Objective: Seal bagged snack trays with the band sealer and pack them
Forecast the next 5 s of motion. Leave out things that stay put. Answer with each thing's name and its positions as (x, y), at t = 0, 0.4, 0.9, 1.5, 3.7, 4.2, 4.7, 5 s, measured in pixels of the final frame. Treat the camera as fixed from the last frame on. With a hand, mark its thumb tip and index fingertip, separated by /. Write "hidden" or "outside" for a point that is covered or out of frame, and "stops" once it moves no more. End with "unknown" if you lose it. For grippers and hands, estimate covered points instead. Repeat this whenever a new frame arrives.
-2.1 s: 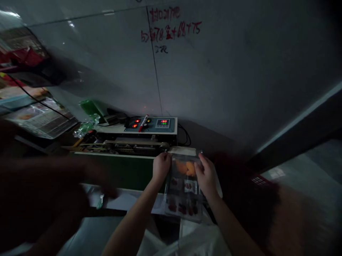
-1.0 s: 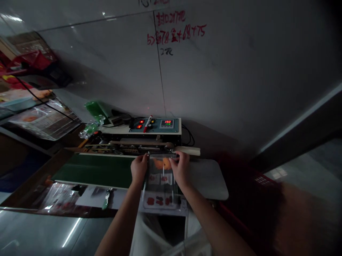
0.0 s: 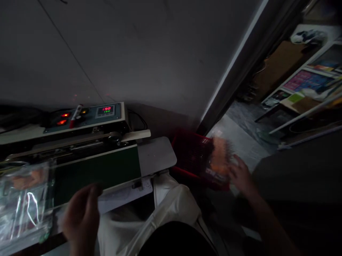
bagged clear snack tray: (216, 159) (168, 142) (143, 167) (143, 171) (81, 188) stops
left hand: (105, 185)/(106, 183) (164, 165)/(156, 130) (123, 151)/(126, 153) (127, 150)/(127, 150) (46, 201)/(51, 197) (85, 187)/(88, 183) (156, 175)/(151, 149) (154, 153)/(154, 145)
right hand: (228, 167)/(227, 168) (181, 125)/(181, 131) (143, 143)/(145, 139) (162, 134)/(164, 133) unknown

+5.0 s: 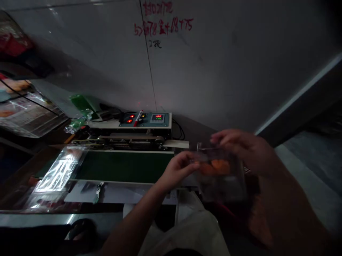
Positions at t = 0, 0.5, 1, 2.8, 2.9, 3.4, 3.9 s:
bagged clear snack tray: (219, 174) (176, 171) (177, 174) (129, 173) stops
bagged clear snack tray: hidden hidden hidden hidden (272, 203) (254, 203) (183, 179)
left hand: (201, 164)/(199, 157) (166, 150)/(164, 153) (168, 148)/(165, 152) (142, 175)/(140, 171) (157, 177)/(156, 173) (229, 169)/(222, 157) (167, 152)/(166, 156)
right hand: (225, 146)/(224, 143) (186, 154)/(193, 144) (188, 156)/(189, 148) (272, 232)/(265, 229) (284, 226)/(276, 223) (262, 151)/(247, 140) (190, 159)/(199, 145)

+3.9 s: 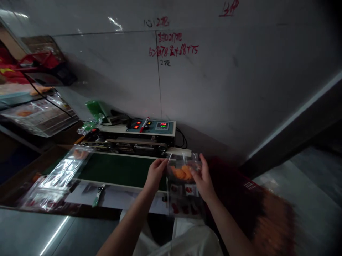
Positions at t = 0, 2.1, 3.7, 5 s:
bagged clear snack tray: (184, 185) (124, 172) (124, 172) hidden
bagged clear snack tray: hidden hidden (180, 185) (134, 174)
left hand: (170, 159)/(168, 163) (143, 172)/(142, 168) (172, 154)/(168, 158) (127, 176)/(126, 177)
right hand: (192, 167)/(201, 154) (278, 254)/(274, 254) (191, 162)/(193, 155) unknown

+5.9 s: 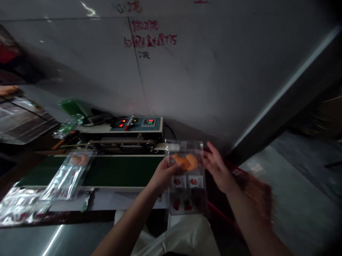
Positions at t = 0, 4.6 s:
left hand: (185, 164)/(181, 161) (125, 236)/(136, 179)
right hand: (208, 156)/(210, 141) (147, 197)/(148, 194)

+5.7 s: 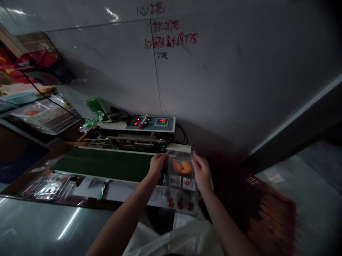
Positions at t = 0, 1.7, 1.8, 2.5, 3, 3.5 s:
bagged clear snack tray: (181, 182) (133, 170) stops
bagged clear snack tray: hidden hidden hidden (287, 218) (190, 177) (183, 181)
left hand: (170, 153)/(167, 157) (142, 166)/(142, 163) (147, 167)/(147, 165) (235, 213)/(229, 172) (185, 162)/(182, 160) (170, 153)/(169, 156)
right hand: (193, 159)/(192, 155) outside/(265, 250) outside/(265, 248) (331, 224)/(317, 219) (203, 162)/(210, 149) (191, 161)/(193, 150)

